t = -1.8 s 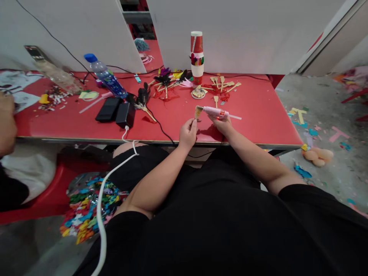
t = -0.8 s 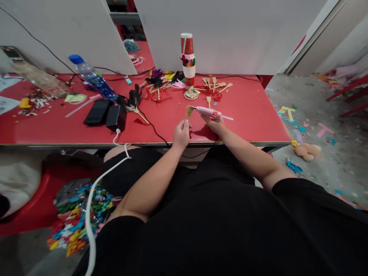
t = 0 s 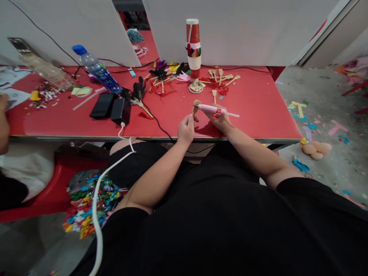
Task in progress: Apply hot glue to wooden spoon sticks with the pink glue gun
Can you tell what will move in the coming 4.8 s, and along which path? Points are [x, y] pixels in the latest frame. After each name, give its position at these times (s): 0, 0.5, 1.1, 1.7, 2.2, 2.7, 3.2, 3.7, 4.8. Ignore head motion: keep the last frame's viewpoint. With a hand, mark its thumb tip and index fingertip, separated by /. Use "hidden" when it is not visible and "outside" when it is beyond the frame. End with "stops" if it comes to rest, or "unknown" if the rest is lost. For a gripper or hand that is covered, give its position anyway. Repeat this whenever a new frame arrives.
pink glue gun: [213, 111] [216, 108] [216, 108] [218, 106] [219, 105] [215, 107] [212, 109] [209, 111] [210, 111]
left hand: [192, 112]/[196, 123] [194, 111]/[197, 121] [192, 111]/[195, 117] [192, 112]/[196, 117] [195, 112]/[196, 116] [194, 114]/[196, 114] [193, 114]/[195, 113] [192, 114]/[194, 114] [191, 113]/[187, 117]
right hand: [202, 111]/[208, 114] [205, 109]/[207, 108] [205, 111]/[208, 111] [206, 108]/[209, 109] [209, 106]/[209, 106] [204, 109]/[206, 108] [201, 111]/[203, 110] [200, 114]/[205, 116] [200, 114]/[203, 115]

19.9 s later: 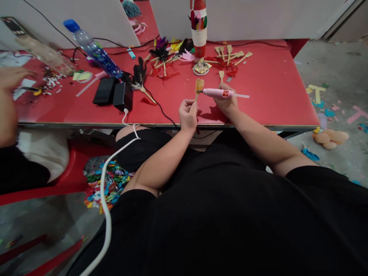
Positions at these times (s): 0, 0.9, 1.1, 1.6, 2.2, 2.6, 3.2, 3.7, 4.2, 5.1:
left hand: [198, 96]/[193, 104] [199, 97]/[193, 104] [199, 96]/[193, 105] [201, 97]/[194, 104] [201, 95]/[197, 107] [196, 91]/[198, 107] [197, 91]/[200, 108] [200, 93]/[202, 105] [195, 88]/[196, 108] [196, 89]/[195, 110]

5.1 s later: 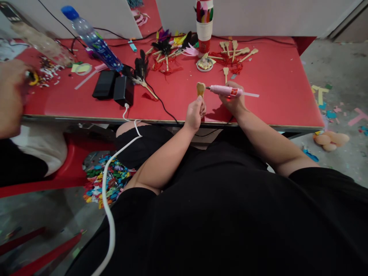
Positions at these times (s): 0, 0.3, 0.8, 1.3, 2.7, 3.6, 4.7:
left hand: [200, 85]/[199, 107] [202, 89]/[200, 105] [202, 88]/[203, 101] [201, 90]/[201, 104] stops

